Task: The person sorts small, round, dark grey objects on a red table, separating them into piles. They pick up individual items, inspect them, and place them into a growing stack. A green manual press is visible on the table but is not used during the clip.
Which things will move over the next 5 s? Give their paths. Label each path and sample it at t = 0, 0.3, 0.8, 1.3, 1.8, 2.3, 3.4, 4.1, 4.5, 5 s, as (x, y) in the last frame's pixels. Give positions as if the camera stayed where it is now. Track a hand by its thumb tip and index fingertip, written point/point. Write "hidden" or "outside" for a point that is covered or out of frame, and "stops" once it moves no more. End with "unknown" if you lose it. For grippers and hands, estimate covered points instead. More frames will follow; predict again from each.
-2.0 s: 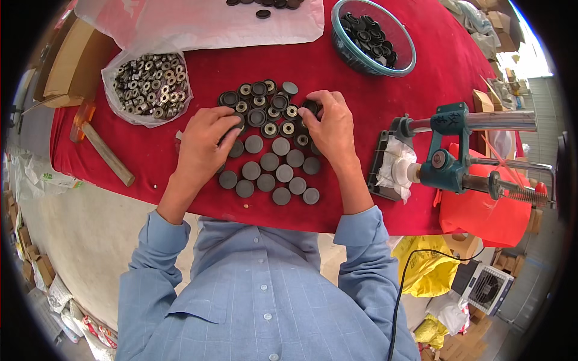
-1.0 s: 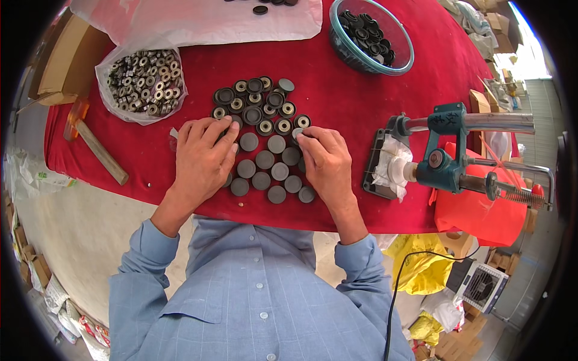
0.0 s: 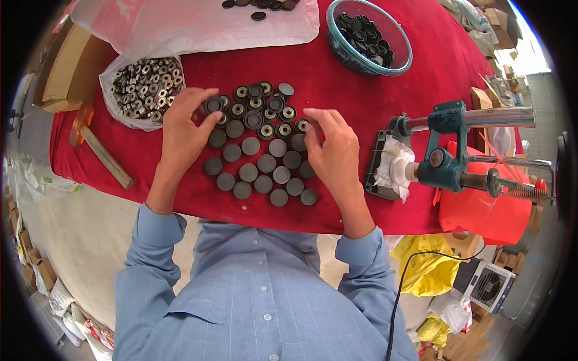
dark grey round cap: (213, 105) (216, 109) (220, 115) (222, 116) (221, 117) (223, 117) (222, 119) hidden hidden (220, 118)
dark grey round cap: (275, 103) (277, 103) (288, 112) (285, 124) (286, 129) hidden hidden (286, 130) stops
dark grey round cap: (253, 119) (253, 119) (253, 119) (253, 119) (253, 119) (254, 123) (262, 130) (264, 132) stops
dark grey round cap: (256, 90) (256, 90) (256, 90) (256, 90) (256, 90) (256, 90) (256, 90) (256, 90) (256, 90) (280, 92)
left hand: (215, 114)/(217, 90) (209, 120)/(216, 105) (217, 129)/(224, 115) (217, 132)/(224, 117) (215, 130)/(220, 118) (218, 133)/(222, 120) (220, 139)/(226, 120) (247, 146)/(253, 119) (244, 139)/(253, 118) (247, 149)/(254, 126)
right hand: (308, 127)/(307, 113) (277, 104)/(283, 89) (287, 119)/(290, 105) (291, 129)/(289, 121) (293, 153)/(288, 135) (257, 136)/(262, 118) (272, 140)/(267, 130) (273, 157)/(267, 137) (275, 103)/(270, 84) (276, 95)/(277, 83)

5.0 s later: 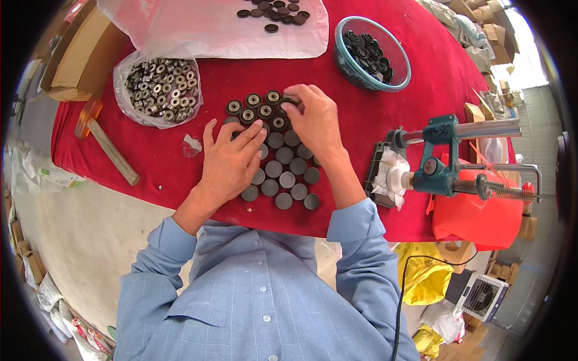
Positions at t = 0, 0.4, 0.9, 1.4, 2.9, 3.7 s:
dark grey round cap: (289, 102) (277, 120) (281, 124) (281, 124) (281, 124) hidden
dark grey round cap: (290, 97) (290, 97) (290, 97) (302, 97) (310, 134) hidden
left hand: (254, 154)/(262, 132) (257, 155)/(263, 132) (265, 155)/(268, 128) (275, 157)/(277, 130) (278, 161)/(278, 129) (267, 160)/(274, 130)
right hand: (285, 105)/(287, 93) (284, 129)/(280, 123) (308, 115)/(299, 98) (301, 105)/(301, 91) (321, 155)/(313, 133) (289, 153)/(298, 137)

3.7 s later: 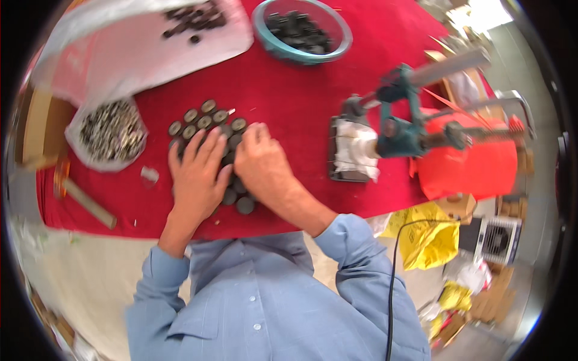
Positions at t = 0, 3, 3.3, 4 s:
left hand: (224, 168)/(221, 138) (308, 250)/(322, 239) (306, 249)/(322, 239) (306, 256)/(326, 240)

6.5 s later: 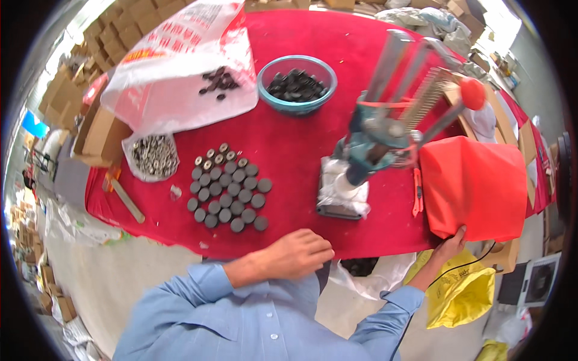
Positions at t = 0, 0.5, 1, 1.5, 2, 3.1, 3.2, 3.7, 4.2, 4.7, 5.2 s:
dark grey round cap: hidden hidden hidden hidden hidden (191, 152) (192, 152) (199, 166) stops
dark grey round cap: hidden hidden hidden hidden hidden (239, 138) (240, 137) (250, 147) (245, 161) (245, 166) (243, 165)
left hand: (315, 263)/(327, 251) (165, 201)/(164, 195) (177, 210)/(173, 201) (177, 207)/(174, 200) (173, 194)/(171, 185) (191, 153)/(192, 145) (190, 154)/(191, 147) (197, 165)/(196, 159) (197, 171)/(198, 163) (195, 174)/(198, 163) (197, 177)/(199, 163)
right hand: (463, 224)/(464, 221) (320, 175)/(317, 166) (290, 95)/(297, 74) (296, 72)/(308, 72) (227, 98)/(235, 102) (241, 142)/(243, 132) (239, 144)/(241, 134) (253, 146)/(255, 143) (251, 167)/(248, 161) (255, 177)/(246, 168) (252, 169)/(244, 158)

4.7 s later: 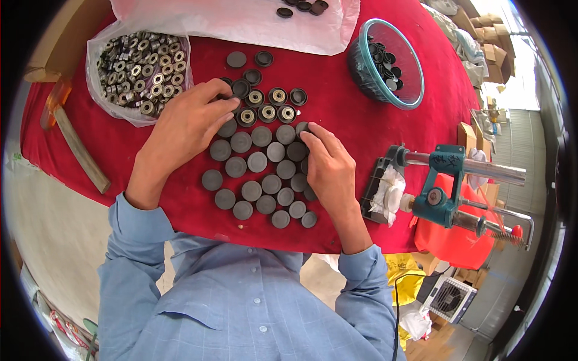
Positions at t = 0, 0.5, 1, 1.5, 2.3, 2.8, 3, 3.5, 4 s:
dark grey round cap: (297, 97) (297, 97) (301, 97) (289, 110) (288, 112) hidden hidden hidden hidden
dark grey round cap: (239, 88) (239, 88) (239, 88) (239, 88) (238, 87) (230, 74) (245, 97) (246, 112) (248, 114)
dark grey round cap: (252, 77) (252, 77) (252, 77) (252, 77) (252, 77) (250, 73) (259, 80) (267, 107) (268, 112)
left hand: (225, 115)/(235, 101) (226, 121)/(237, 101) (220, 126)/(234, 102) (219, 130)/(233, 105) (237, 93)/(236, 74) (231, 87)/(233, 70) (242, 105)/(248, 90) (246, 129)/(252, 118) (243, 126)/(248, 116)
right hand: (310, 149)/(306, 134) (317, 142)/(315, 124) (297, 101)/(302, 87) (295, 116)/(292, 108) (295, 127)/(289, 111) (256, 80)/(256, 64) (260, 81)/(265, 70) (276, 114)/(277, 107) (278, 134)/(273, 124)

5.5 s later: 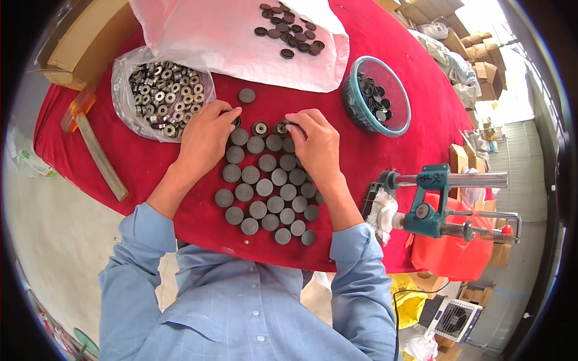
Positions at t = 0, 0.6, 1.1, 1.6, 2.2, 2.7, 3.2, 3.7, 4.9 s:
dark grey round cap: (235, 120) (232, 117) (263, 128) stops
dark grey round cap: (247, 96) (247, 96) (247, 96) (247, 96) (253, 91) (258, 88) hidden hidden hidden
left hand: (228, 128)/(237, 110) (230, 123)/(235, 105) (251, 131)/(259, 118) (248, 144)/(258, 123) (248, 117)/(258, 98) (257, 88)/(252, 81) (363, 80)/(360, 50) (214, 227)/(203, 193) (212, 221)/(206, 200)
right hand: (290, 128)/(290, 118) (293, 152)/(284, 133) (286, 147)/(282, 129) (297, 138)/(292, 120) (340, 208)/(344, 190) (321, 228)/(321, 217) (309, 238)/(337, 213) (313, 212)/(316, 190) (318, 201)/(310, 180)

